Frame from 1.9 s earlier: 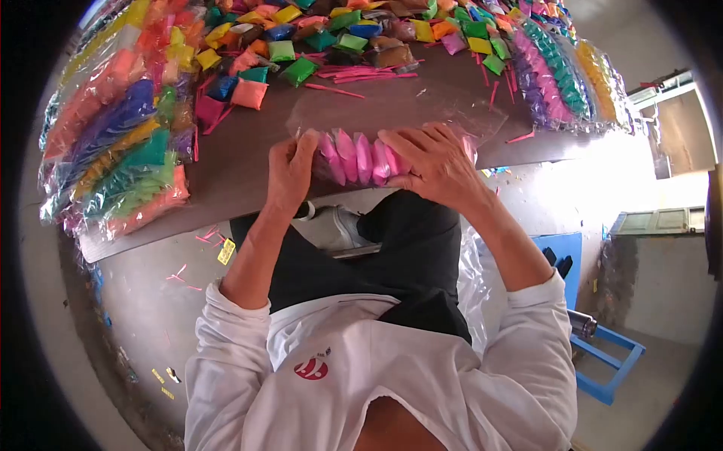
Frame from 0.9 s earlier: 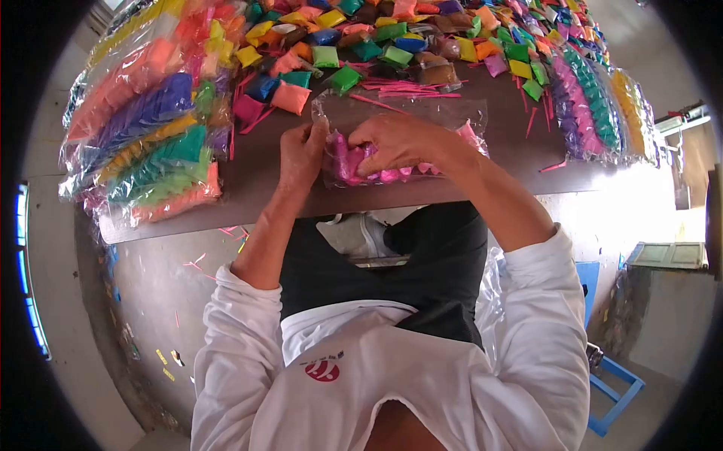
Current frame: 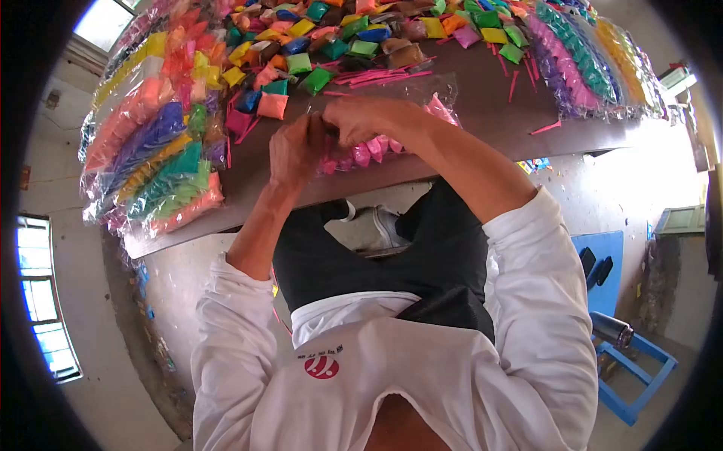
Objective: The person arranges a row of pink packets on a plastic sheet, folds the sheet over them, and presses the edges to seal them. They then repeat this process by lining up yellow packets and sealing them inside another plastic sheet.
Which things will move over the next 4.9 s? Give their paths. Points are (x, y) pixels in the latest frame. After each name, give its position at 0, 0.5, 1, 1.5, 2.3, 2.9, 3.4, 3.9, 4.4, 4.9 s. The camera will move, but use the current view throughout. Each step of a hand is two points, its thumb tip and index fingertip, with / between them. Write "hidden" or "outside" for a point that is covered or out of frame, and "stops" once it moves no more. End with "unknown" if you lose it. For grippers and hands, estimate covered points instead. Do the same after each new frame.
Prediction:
clear plastic bag with row of pink packets: (382, 142) (383, 138) (391, 135) (393, 134) (386, 143) (380, 140) (387, 144) (389, 141) (386, 141) (367, 128)
left hand: (319, 118)/(314, 131) (336, 117)/(322, 131) (360, 127)/(344, 133) (359, 124)/(344, 134) (357, 126)/(341, 134) (353, 129)/(343, 137) (356, 129)/(347, 137) (358, 126)/(344, 137) (358, 127)/(344, 139) (345, 106)/(332, 118)
right hand: (345, 149)/(342, 134) (379, 155)/(386, 137) (405, 87)/(406, 76) (418, 145)/(417, 103) (393, 150)/(384, 115) (381, 155)/(361, 128) (373, 123)/(370, 103) (413, 133)/(425, 113) (402, 133)/(402, 102) (367, 126)/(375, 113)

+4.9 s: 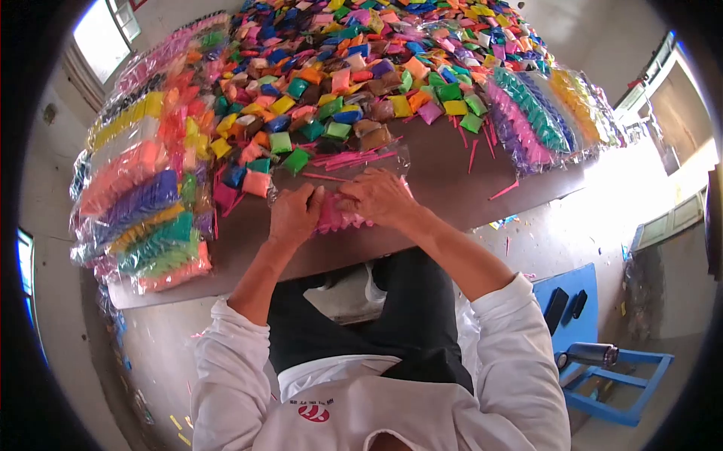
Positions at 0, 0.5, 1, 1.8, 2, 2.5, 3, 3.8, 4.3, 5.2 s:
clear plastic bag with row of pink packets: (342, 210) (343, 208) (339, 209) (345, 204) (348, 204) (350, 203) (348, 205) (346, 204) (332, 203) (322, 206)
light purple packet: (429, 112) (429, 112) (429, 112) (428, 112) (445, 117) (445, 162) (427, 174) (431, 184) (458, 131) (458, 131)
left hand: (323, 190)/(311, 200) (315, 196)/(308, 203) (313, 196)/(307, 203) (319, 194)/(309, 203) (321, 195)/(310, 204) (320, 195)/(309, 206) (320, 196)/(310, 207) (317, 199)/(309, 209) (315, 200)/(308, 207) (315, 209)/(306, 213)
right hand: (342, 208)/(349, 195) (320, 203)/(334, 196) (328, 187)/(335, 185) (423, 113)/(431, 99) (447, 123)/(449, 108) (458, 170)/(451, 158) (433, 167)/(440, 167) (430, 190)/(435, 173) (421, 138)/(424, 136) (414, 134)/(417, 135)

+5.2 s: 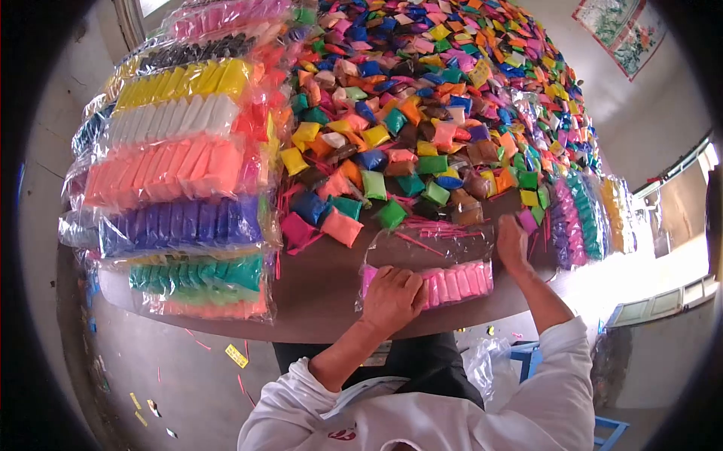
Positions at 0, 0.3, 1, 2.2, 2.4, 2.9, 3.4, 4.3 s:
clear plastic bag with row of pink packets: (432, 286) (435, 283) (434, 280) (447, 284) stops
bright pink packet: hidden hidden hidden (498, 222) (519, 231) (516, 235) (516, 249) (505, 275)
right hand: (501, 220)/(502, 221) (452, 149)/(453, 137) (402, 105)/(403, 110) (508, 231)/(502, 213) (520, 239)/(512, 231) (521, 249)/(515, 243) (527, 255)/(531, 244) (507, 289)/(511, 273)

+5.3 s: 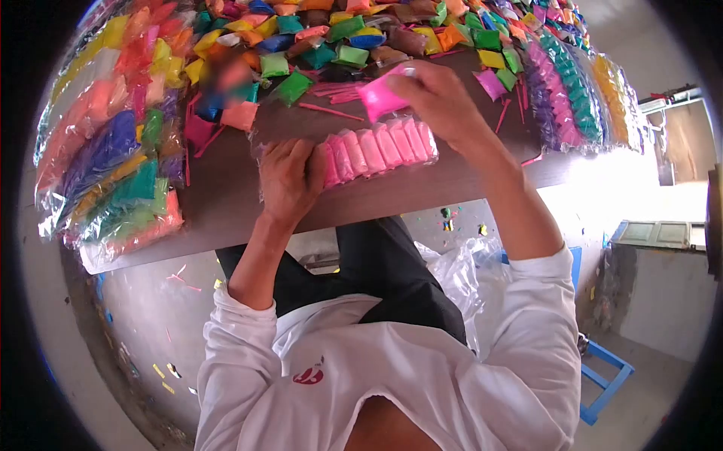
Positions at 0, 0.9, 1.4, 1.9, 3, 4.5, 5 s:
clear plastic bag with row of pink packets: (350, 153) (339, 156) (333, 157) (331, 158) (325, 162) stops
bright pink packet: (383, 96) (333, 105) (291, 124) (275, 135) (270, 136) (270, 132) (269, 140)
left hand: (319, 148)/(311, 157) (234, 141)/(244, 161) (258, 136)/(252, 148) (246, 134)/(248, 142) (242, 137)/(247, 154) (234, 132)/(244, 149) (235, 132)/(243, 148)
right hand: (388, 82)/(393, 87) (334, 94)/(344, 93) (283, 109)/(300, 106) (263, 115)/(282, 121) (256, 118)/(270, 124) (256, 117)/(271, 108) (255, 121)/(271, 118)

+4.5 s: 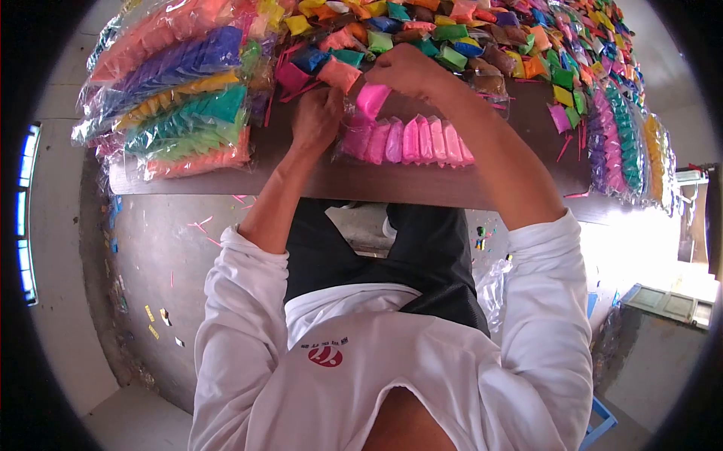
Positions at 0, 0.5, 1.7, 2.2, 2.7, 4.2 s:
clear plastic bag with row of pink packets: (413, 139) (413, 140) (410, 146) (411, 146) (413, 147) (409, 156)
bright pink packet: (372, 99) (367, 106) (366, 106) (365, 105) (365, 104) (355, 133)
left hand: (337, 87)/(337, 108) (340, 87)/(337, 107) (354, 121)/(338, 128) (357, 130)/(334, 138) (350, 140)/(331, 149) (344, 142)/(331, 143)
right hand: (365, 80)/(377, 79) (361, 85)/(374, 88) (375, 85)/(374, 99) (371, 89)/(369, 105) (373, 87)/(373, 106) (367, 132)/(364, 135)

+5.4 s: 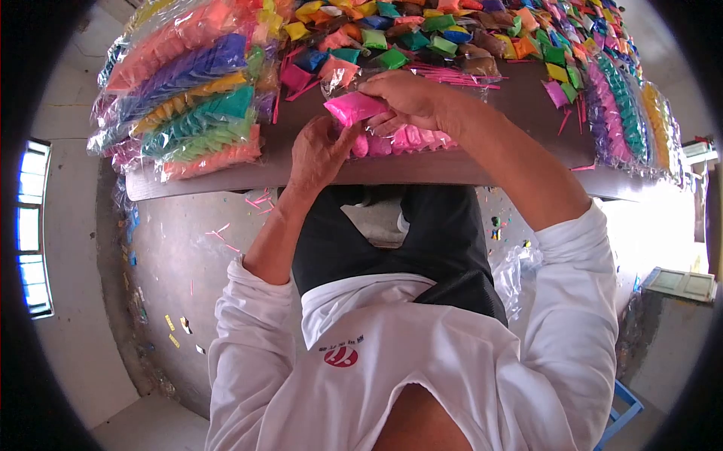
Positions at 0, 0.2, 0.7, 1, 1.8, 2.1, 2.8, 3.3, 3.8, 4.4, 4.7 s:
clear plastic bag with row of pink packets: (411, 135) (410, 131) (414, 131) (411, 130) (416, 135) (415, 138) (415, 140) (417, 145) (417, 149) (417, 157) (417, 157)
bright pink packet: (355, 108) (366, 100) (369, 110) (366, 121) (365, 122) (363, 124) (362, 132) (362, 136) (362, 138) (363, 145) (361, 149)
left hand: (358, 125)/(339, 136) (355, 125)/(338, 138) (351, 124)/(338, 136) (349, 125)/(336, 136) (350, 123)/(336, 138) (348, 121)/(333, 137) (344, 120)/(335, 133) (340, 121)/(332, 132) stops
right hand: (356, 86)/(353, 102) (366, 75)/(372, 87) (357, 81)/(367, 78) (356, 108)/(366, 103) (365, 125)/(359, 104) (367, 134)/(359, 114) (369, 152)/(358, 124) (374, 151)/(364, 135) (362, 156)/(373, 137) (368, 166)/(381, 141) (363, 163)/(381, 144)

